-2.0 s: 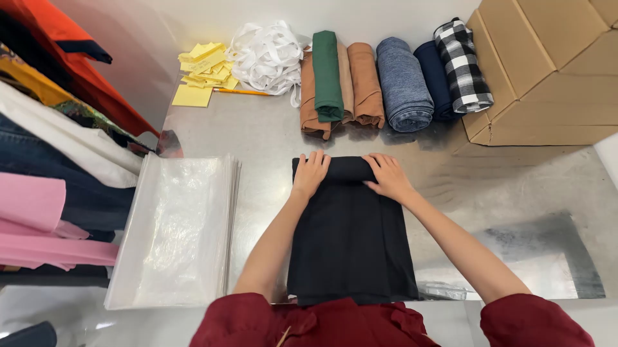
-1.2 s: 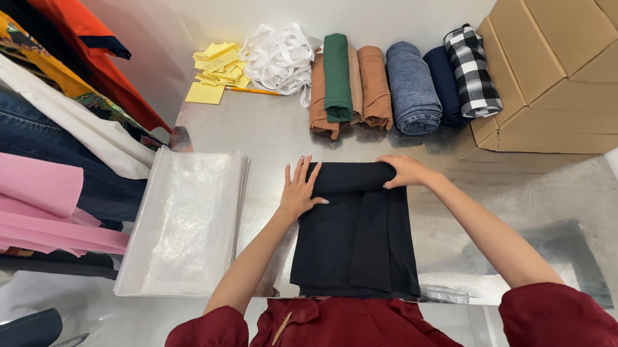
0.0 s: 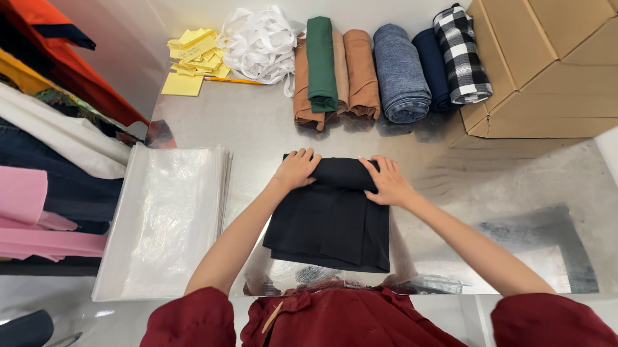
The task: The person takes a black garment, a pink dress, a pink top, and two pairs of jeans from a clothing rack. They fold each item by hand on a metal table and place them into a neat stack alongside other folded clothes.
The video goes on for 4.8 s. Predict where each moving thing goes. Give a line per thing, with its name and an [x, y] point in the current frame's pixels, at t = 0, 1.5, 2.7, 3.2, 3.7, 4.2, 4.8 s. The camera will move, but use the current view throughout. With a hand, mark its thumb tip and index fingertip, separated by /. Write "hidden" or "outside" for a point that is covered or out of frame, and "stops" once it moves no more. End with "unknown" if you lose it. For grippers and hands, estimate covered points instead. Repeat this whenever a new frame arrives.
black garment: [331, 210] [338, 197] [341, 194] [330, 197] [314, 172] [342, 121] [354, 44]
left hand: [313, 179]/[316, 160] [319, 186]/[320, 162] [324, 190]/[330, 182] [314, 203]/[294, 185] [288, 165]/[324, 157] [350, 105]/[333, 97] [353, 31]/[336, 45]
right hand: [366, 193]/[359, 158] [367, 200]/[361, 162] [357, 221]/[359, 184] [342, 230]/[355, 194] [326, 213]/[340, 174] [344, 158]/[370, 136] [356, 53]/[372, 55]

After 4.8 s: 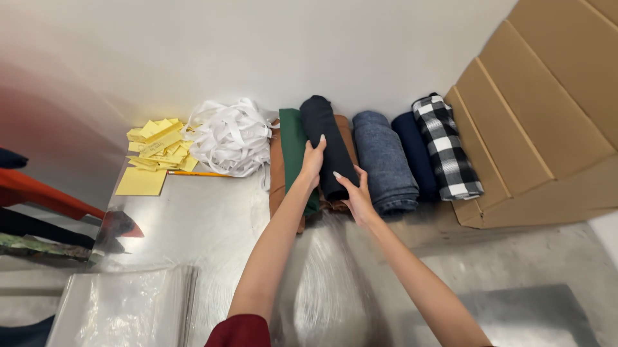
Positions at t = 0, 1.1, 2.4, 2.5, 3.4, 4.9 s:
left hand: [326, 135]/[309, 141] [324, 308]/[337, 294] unknown
right hand: [331, 170]/[349, 163] [422, 309]/[420, 292] outside outside unknown

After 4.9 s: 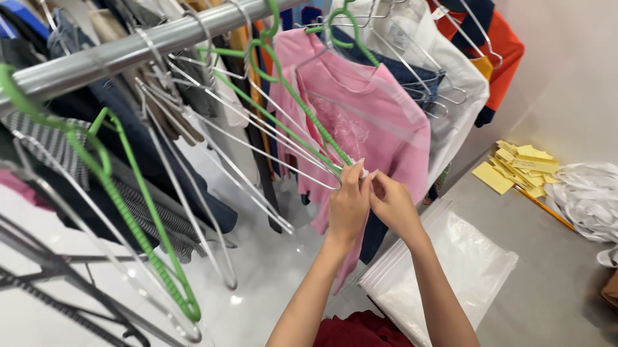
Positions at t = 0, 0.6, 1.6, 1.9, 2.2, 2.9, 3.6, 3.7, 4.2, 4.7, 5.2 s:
pink top with white lace trim: [333, 178] [332, 261] outside outside outside outside outside outside outside outside outside
left hand: [370, 173]/[361, 164] [323, 199]/[310, 198] outside outside outside outside outside outside outside outside outside
right hand: [366, 193]/[368, 189] [338, 225]/[335, 223] outside outside outside unknown

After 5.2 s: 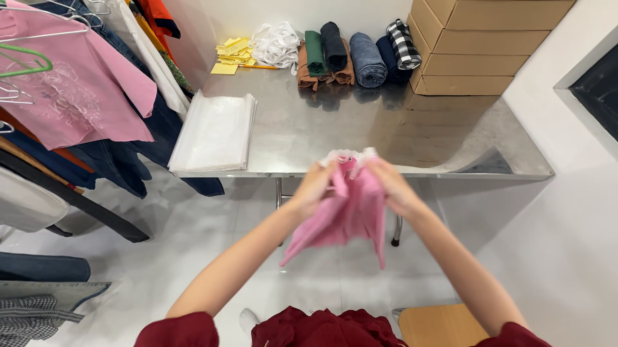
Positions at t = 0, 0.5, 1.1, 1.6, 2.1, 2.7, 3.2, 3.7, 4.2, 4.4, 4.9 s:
pink top with white lace trim: [346, 204] [349, 224] [361, 208] [358, 197] [342, 149] [338, 137] [341, 135] [337, 127] [329, 125] [329, 119] [332, 117]
left hand: [338, 160]/[338, 170] [359, 182]/[347, 157] [336, 209]/[340, 194] [339, 184]/[338, 171] [328, 116]/[329, 117] [320, 89]/[319, 90] [335, 116]/[335, 117] [338, 128]/[332, 115] [312, 137]/[312, 134] [315, 152]/[314, 159] [313, 156]/[315, 163]
right hand: [362, 157]/[357, 163] [352, 195]/[357, 183] [394, 177]/[391, 170] [395, 162]/[405, 143] [371, 105]/[365, 108] [346, 80]/[351, 80] [343, 88]/[346, 88] [340, 78]/[349, 73] [354, 148]/[350, 143] [350, 168]/[343, 165] [331, 164]/[327, 167]

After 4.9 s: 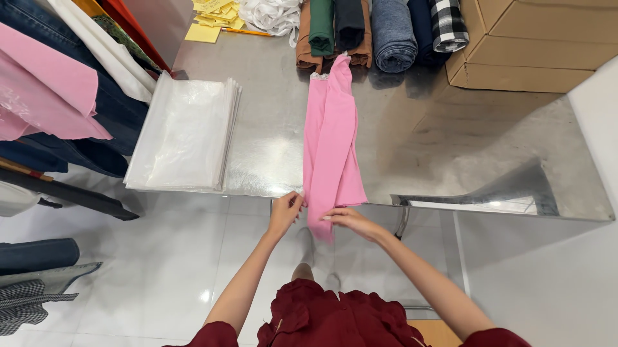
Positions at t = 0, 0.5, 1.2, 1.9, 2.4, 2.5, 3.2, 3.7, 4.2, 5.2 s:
pink top with white lace trim: [331, 145] [331, 147] [329, 150] [333, 141] [334, 143] [335, 142] [335, 128] [336, 129] [339, 122] [350, 115]
left hand: [302, 198]/[304, 206] [308, 189]/[318, 178] [296, 200]/[312, 182] [324, 188]/[324, 188] [321, 172]/[313, 175] [323, 171]/[315, 171] [330, 154]/[325, 153] [331, 145]/[323, 150] [330, 137]/[326, 130] [333, 140]/[342, 107]
right hand: [324, 218]/[318, 217] [359, 162]/[349, 164] [361, 220]/[342, 191] [347, 189]/[349, 191] [332, 201]/[332, 183] [334, 196]/[330, 178] [353, 149]/[354, 152] [363, 141]/[368, 139] [334, 151]/[333, 129] [346, 137]/[351, 119]

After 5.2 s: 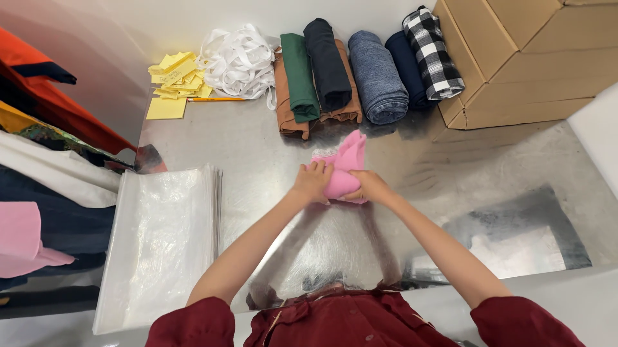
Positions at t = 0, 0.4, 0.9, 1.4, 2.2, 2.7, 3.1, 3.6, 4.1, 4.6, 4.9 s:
black garment: [327, 65] [327, 65] [327, 65] [327, 65] [327, 65] [327, 65] [318, 56] [317, 69] [307, 66] [306, 55] [306, 43]
pink top with white lace trim: [342, 175] [341, 172] [341, 159] [336, 168] [325, 155] [354, 66] [356, 21] [347, 25] [327, 38] [328, 28] [330, 23]
left hand: [327, 205]/[331, 167] [327, 196]/[330, 169] [332, 187]/[330, 149] [331, 182]/[331, 162] [345, 155]/[333, 157] [375, 52]/[353, 68] [340, 46]/[324, 39] [335, 61]/[306, 62] [318, 60]/[292, 63] [309, 56]/[285, 62] [303, 69]/[295, 78]
right hand: [341, 202]/[344, 179] [350, 200]/[347, 162] [336, 176]/[335, 154] [337, 193]/[339, 154] [325, 174]/[337, 168] [364, 85]/[367, 94] [359, 23]/[366, 39] [350, 26]/[363, 43] [327, 42]/[344, 49] [339, 29]/[353, 47] [381, 53]/[374, 52]

